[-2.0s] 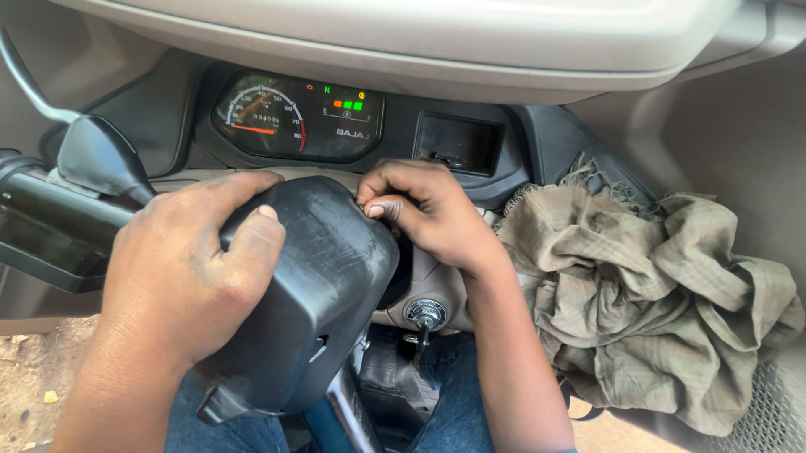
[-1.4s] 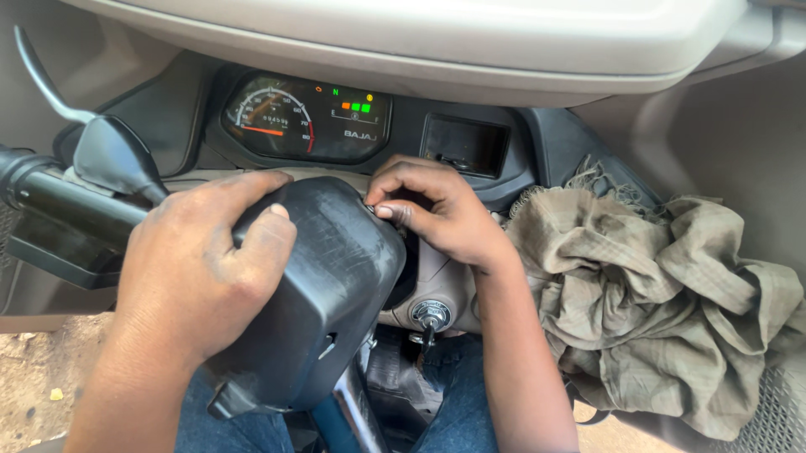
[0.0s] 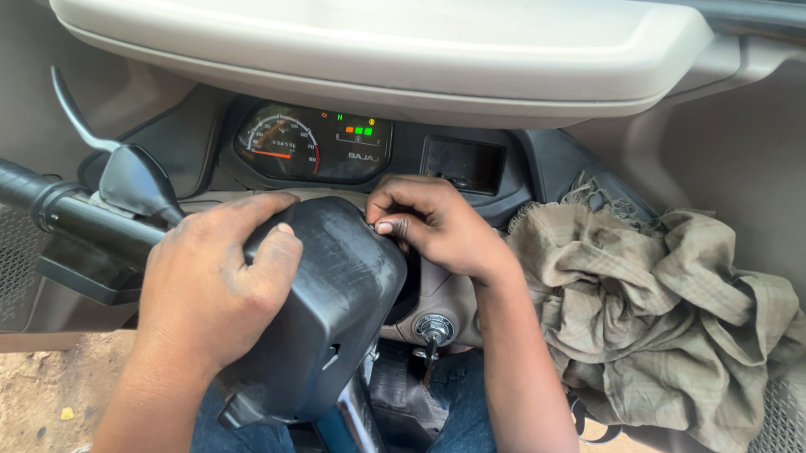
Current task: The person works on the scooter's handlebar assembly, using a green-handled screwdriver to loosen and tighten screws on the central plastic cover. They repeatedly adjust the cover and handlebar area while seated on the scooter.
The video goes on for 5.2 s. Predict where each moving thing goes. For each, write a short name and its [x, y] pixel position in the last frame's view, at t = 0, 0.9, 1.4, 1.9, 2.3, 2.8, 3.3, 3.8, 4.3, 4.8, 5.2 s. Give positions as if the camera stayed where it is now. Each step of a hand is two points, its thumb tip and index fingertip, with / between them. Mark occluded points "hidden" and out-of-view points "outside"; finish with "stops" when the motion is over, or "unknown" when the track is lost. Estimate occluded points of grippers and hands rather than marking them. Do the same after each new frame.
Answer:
right hand: [380, 226]/[374, 219] [379, 223]/[376, 222] [375, 224]/[386, 228] [387, 229]/[372, 205] [381, 225]/[370, 202] [388, 226]/[378, 219] [390, 220]/[382, 223] [389, 219]/[376, 211] [378, 223]/[383, 203] [376, 225]/[388, 223] [385, 235]/[422, 242]

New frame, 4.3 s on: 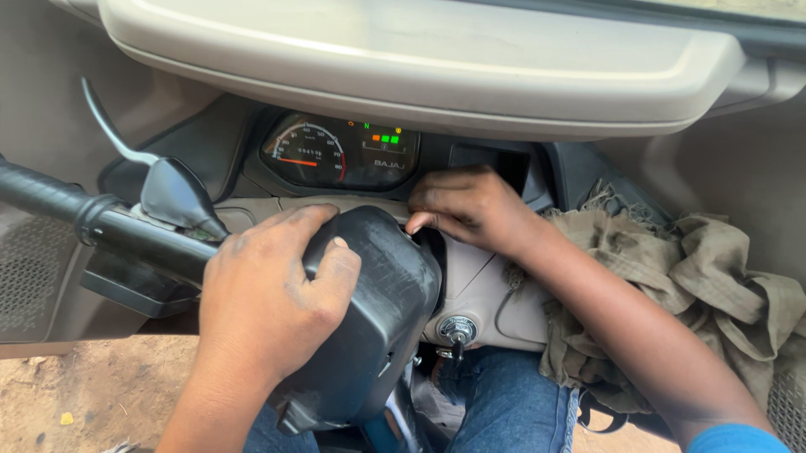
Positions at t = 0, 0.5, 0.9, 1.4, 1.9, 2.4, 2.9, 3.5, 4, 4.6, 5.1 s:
right hand: [410, 230]/[415, 211] [407, 232]/[417, 229] [412, 239]/[448, 247] [417, 230]/[415, 217] [415, 233]/[418, 233] [412, 235]/[432, 242] [409, 233]/[399, 219] [416, 231]/[402, 225] [421, 231]/[413, 234] [417, 242]/[437, 254] [415, 239]/[444, 240]

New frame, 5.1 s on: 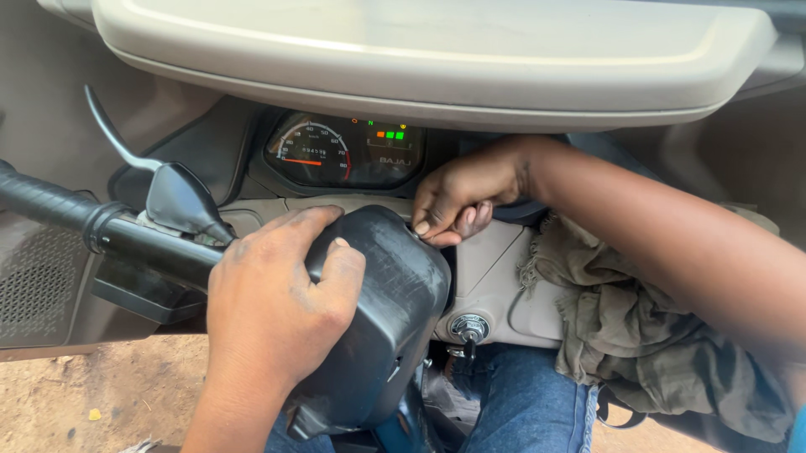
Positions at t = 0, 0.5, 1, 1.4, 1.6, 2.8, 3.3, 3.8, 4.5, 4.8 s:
green-handled screwdriver: hidden hidden hidden hidden hidden hidden hidden outside outside [726, 259]
left hand: [344, 243]/[334, 214] [343, 245]/[333, 216] [343, 243]/[334, 214] [344, 246]/[333, 215] [344, 248]/[332, 216] outside outside outside [417, 323]/[388, 258] [418, 247]/[402, 214]
right hand: [426, 238]/[456, 239] [423, 227]/[413, 228] [427, 227]/[431, 234] [421, 230]/[448, 248] [436, 223]/[437, 247] outside [677, 405]/[686, 419] outside outside [802, 231]/[760, 205]

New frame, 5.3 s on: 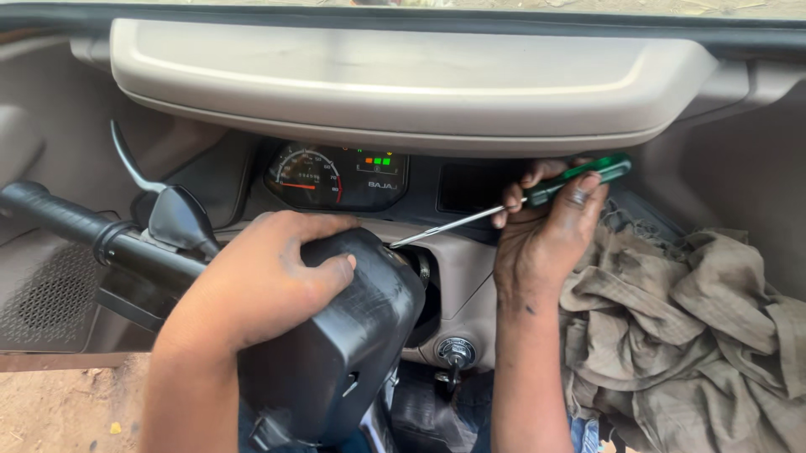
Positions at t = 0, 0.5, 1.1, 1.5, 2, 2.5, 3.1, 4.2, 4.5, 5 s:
green-handled screwdriver: [519, 201] [522, 202] [518, 190] [532, 183] [529, 177] [554, 180] [562, 196] [541, 178] [485, 324] [161, 393]
left hand: [351, 264]/[351, 218] [355, 261]/[355, 222] [357, 250]/[358, 220] [517, 228]/[489, 213] [486, 225]/[487, 200] [575, 206]/[554, 170] [567, 212]/[539, 211] [544, 205]/[521, 204] [436, 321]/[429, 290] [253, 387]/[229, 310]
right hand: [598, 178]/[573, 166] [598, 175]/[570, 163] [582, 155]/[559, 147] [582, 152]/[553, 152] [620, 143]/[607, 134] [610, 145]/[625, 145] [634, 192]/[623, 151] [591, 176]/[583, 172] [574, 293]/[550, 257] [432, 296]/[414, 269]

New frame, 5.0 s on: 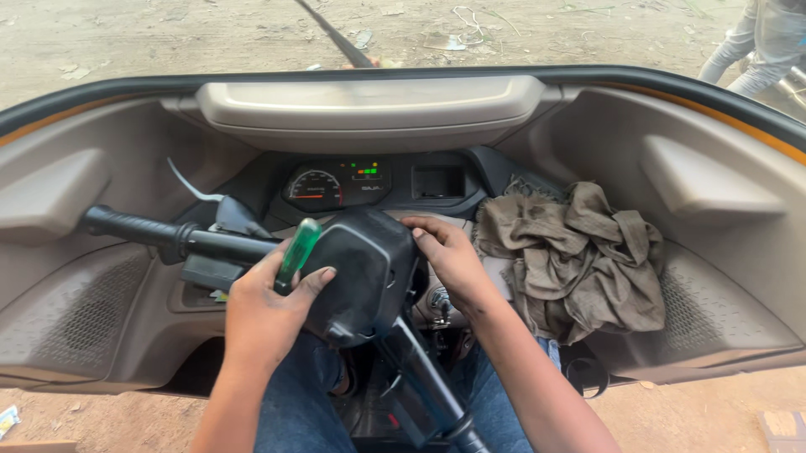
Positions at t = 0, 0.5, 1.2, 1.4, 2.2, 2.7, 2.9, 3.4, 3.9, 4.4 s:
green-handled screwdriver: [288, 271] [292, 273] [281, 291] [406, 404] [499, 352] [503, 352] [502, 351] [500, 348] [500, 344] [507, 346]
left hand: [332, 274]/[304, 244] [336, 275]/[307, 241] [305, 315]/[289, 320] [436, 413]/[426, 389] [388, 309]/[348, 243] [389, 309]/[346, 243] [389, 308]/[346, 243] [387, 304]/[344, 238] stops
right hand: [417, 232]/[402, 225] [415, 234]/[398, 224] [444, 275]/[447, 233] [451, 434]/[455, 344] [521, 383]/[519, 352] [526, 385]/[524, 353] [523, 384]/[521, 353] [524, 379]/[521, 350] [526, 372]/[518, 344] [530, 370]/[523, 337]

